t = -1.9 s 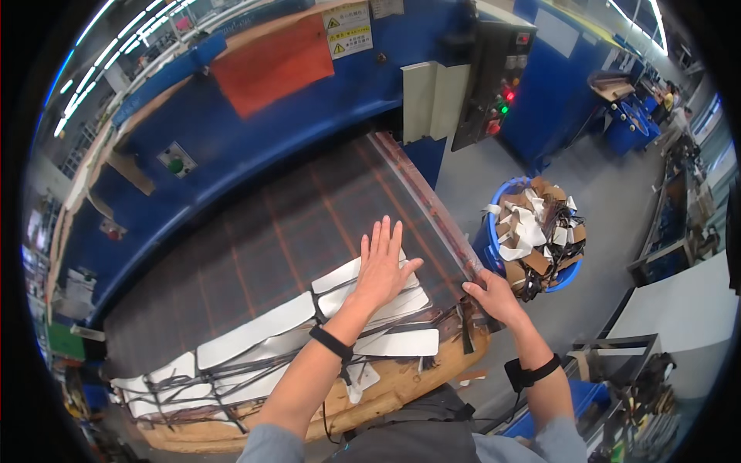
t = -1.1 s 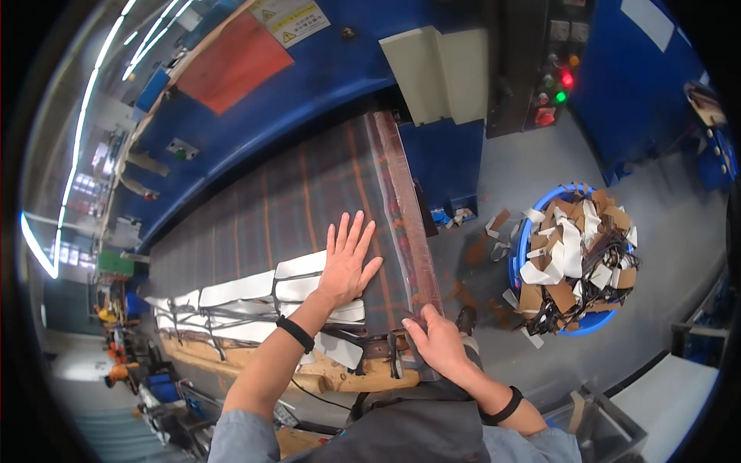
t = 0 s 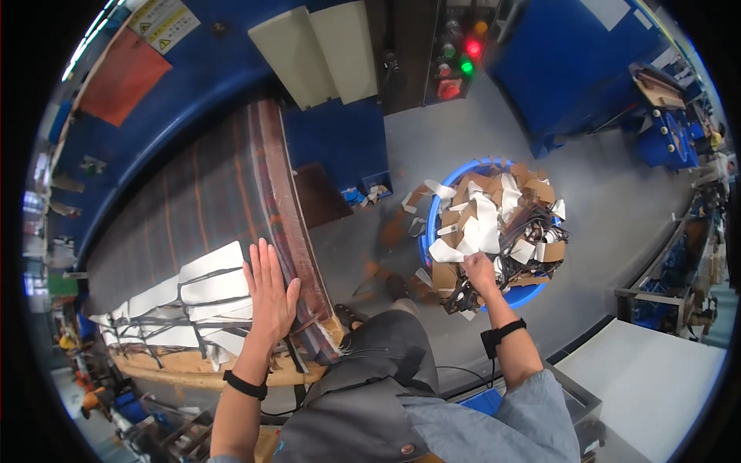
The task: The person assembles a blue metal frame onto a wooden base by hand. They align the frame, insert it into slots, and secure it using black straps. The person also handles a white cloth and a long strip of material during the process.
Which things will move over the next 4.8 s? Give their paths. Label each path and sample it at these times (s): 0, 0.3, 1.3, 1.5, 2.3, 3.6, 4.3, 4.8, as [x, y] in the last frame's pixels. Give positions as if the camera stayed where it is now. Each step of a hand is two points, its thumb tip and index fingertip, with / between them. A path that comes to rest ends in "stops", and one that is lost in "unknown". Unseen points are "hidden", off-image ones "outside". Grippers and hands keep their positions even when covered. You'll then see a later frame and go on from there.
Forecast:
brown and white scrap strip: [483, 227] [489, 218] [506, 183] [420, 194] [272, 259] [293, 212] stops
left hand: [296, 281]/[270, 246] [303, 290]/[272, 257] [260, 305]/[256, 296] [254, 305]/[251, 296] [229, 301]/[226, 287] [324, 327]/[286, 285] [277, 340]/[265, 313] [294, 319]/[281, 293]
right hand: [464, 257]/[472, 259] [460, 250]/[476, 241] [520, 196]/[531, 181] [465, 189]/[463, 164] [288, 230]/[286, 231] [289, 265]/[278, 233] [294, 280]/[284, 250] [306, 313]/[296, 288]

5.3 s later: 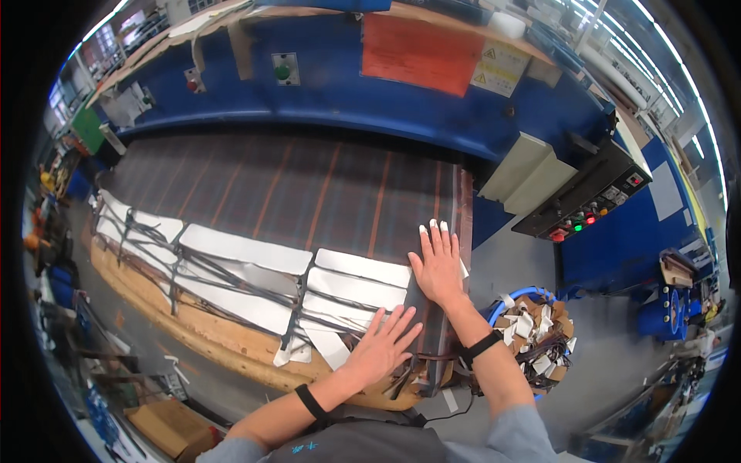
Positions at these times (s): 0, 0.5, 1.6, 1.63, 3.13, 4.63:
long blue metal cutting die frame: [564, 58] [564, 58] [538, 31] [540, 30] [471, 291] [580, 287]
white wax block: [507, 24] [507, 24] [507, 24] [507, 24] [507, 24] [558, 55]
left hand: [411, 356]/[419, 325] [409, 350]/[417, 320] [274, 344]/[276, 337] [275, 344]/[277, 337] [478, 355]/[483, 306] [584, 88]/[579, 45]
right hand: [413, 256]/[426, 228] [413, 250]/[428, 220] [586, 95]/[594, 84] [585, 94]/[596, 85] [455, 384]/[450, 370] [573, 357]/[566, 350]

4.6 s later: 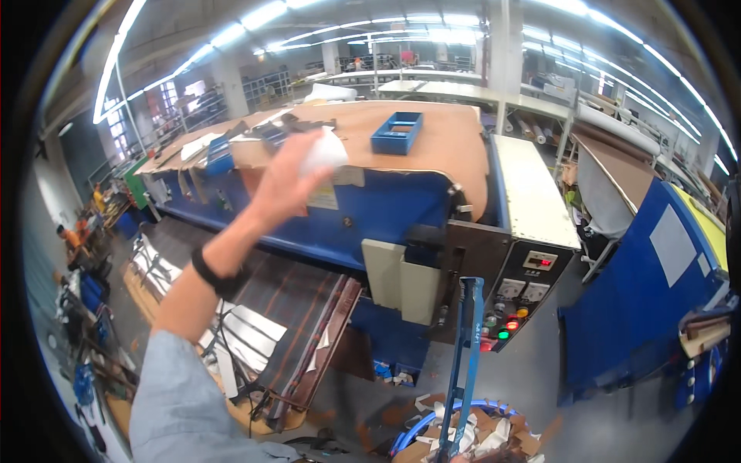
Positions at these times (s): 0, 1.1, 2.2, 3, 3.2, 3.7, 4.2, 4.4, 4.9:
long blue metal cutting die frame: [461, 388] [263, 417] [250, 410] [284, 407] [271, 396] [277, 414] [284, 430] [278, 443] [287, 447]
white wax block: [326, 152] [155, 349] outside outside outside outside [232, 461] [224, 449] [186, 352]
left hand: [327, 173]/[318, 136] [158, 366]/[128, 337] outside outside outside outside [218, 462]/outside [216, 454]/[197, 446] [192, 372]/[164, 339]
right hand: outside/[435, 456] outside [255, 434]/[248, 421] [286, 449]/[275, 436] [277, 456]/[267, 447] outside/[276, 462] outside outside outside

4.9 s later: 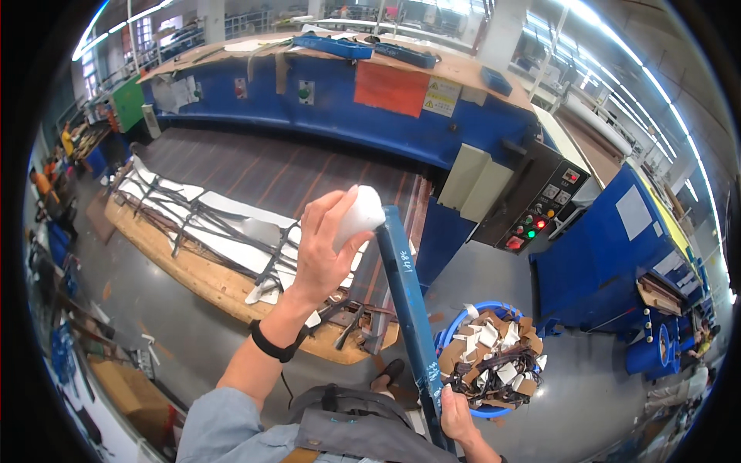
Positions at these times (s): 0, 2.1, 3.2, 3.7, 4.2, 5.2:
long blue metal cutting die frame: [417, 324] [579, 326] [538, 335] [475, 280] [425, 247] [407, 228]
left hand: [370, 236]/[357, 192] [443, 106]/[451, 83] [312, 362]/[305, 331] [351, 330]/[351, 296] [364, 321]/[375, 293] [361, 324]/[363, 316]
right hand: [447, 388]/[439, 404] [564, 337]/[563, 344] [527, 364]/[532, 364] [476, 302]/[472, 303] [420, 255]/[424, 259] [398, 237]/[412, 238]

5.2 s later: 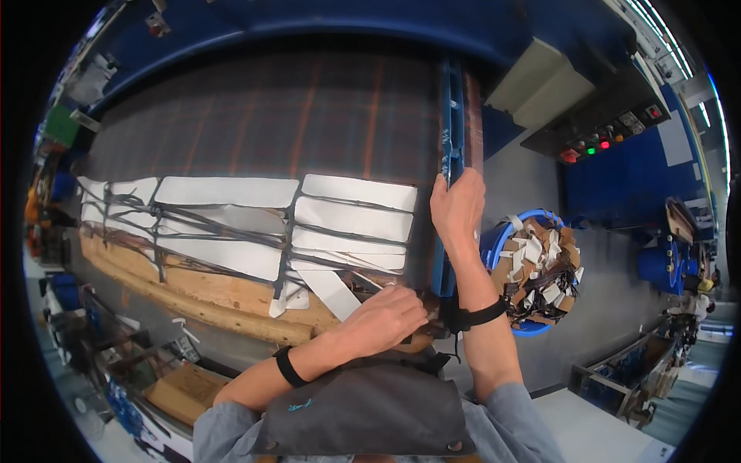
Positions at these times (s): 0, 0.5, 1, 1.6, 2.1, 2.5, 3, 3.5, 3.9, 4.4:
long blue metal cutting die frame: [452, 162] [452, 176] [449, 163] [450, 161] [451, 163] [451, 162] [446, 158] [436, 155] stops
left hand: [420, 326]/[420, 314] [432, 302]/[436, 253] [419, 299]/[424, 257] [423, 299]/[427, 264] [419, 304]/[423, 270] [411, 315]/[415, 289] [407, 309]/[413, 286] [405, 308]/[409, 286] [405, 308]/[412, 284] [409, 299]/[414, 257]
right hand: [441, 177]/[460, 176] [461, 209]/[468, 197] [448, 197]/[455, 184] [463, 189]/[460, 184] [452, 178]/[460, 165] [453, 177]/[460, 162] [447, 171]/[450, 164] [440, 171]/[443, 160] [447, 166]/[449, 158] [471, 191]/[466, 184]

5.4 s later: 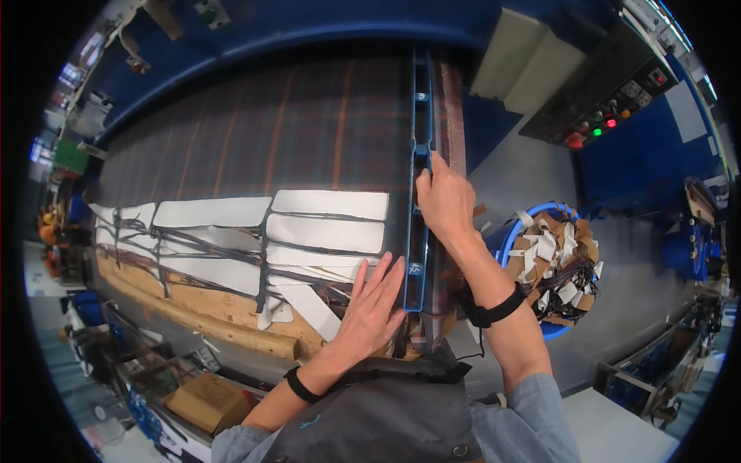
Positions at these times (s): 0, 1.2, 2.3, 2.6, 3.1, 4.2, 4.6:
left hand: [402, 312]/[402, 264] [408, 306]/[403, 264] [401, 315]/[398, 256] [396, 318]/[395, 263] [397, 318]/[391, 270] [393, 325]/[395, 269] [395, 316]/[398, 259]
right hand: [428, 172]/[433, 157] [433, 169]/[434, 161] [414, 223]/[431, 194] [414, 224]/[425, 197] [414, 227]/[428, 197] [429, 236]/[437, 210] [458, 280]/[456, 270]

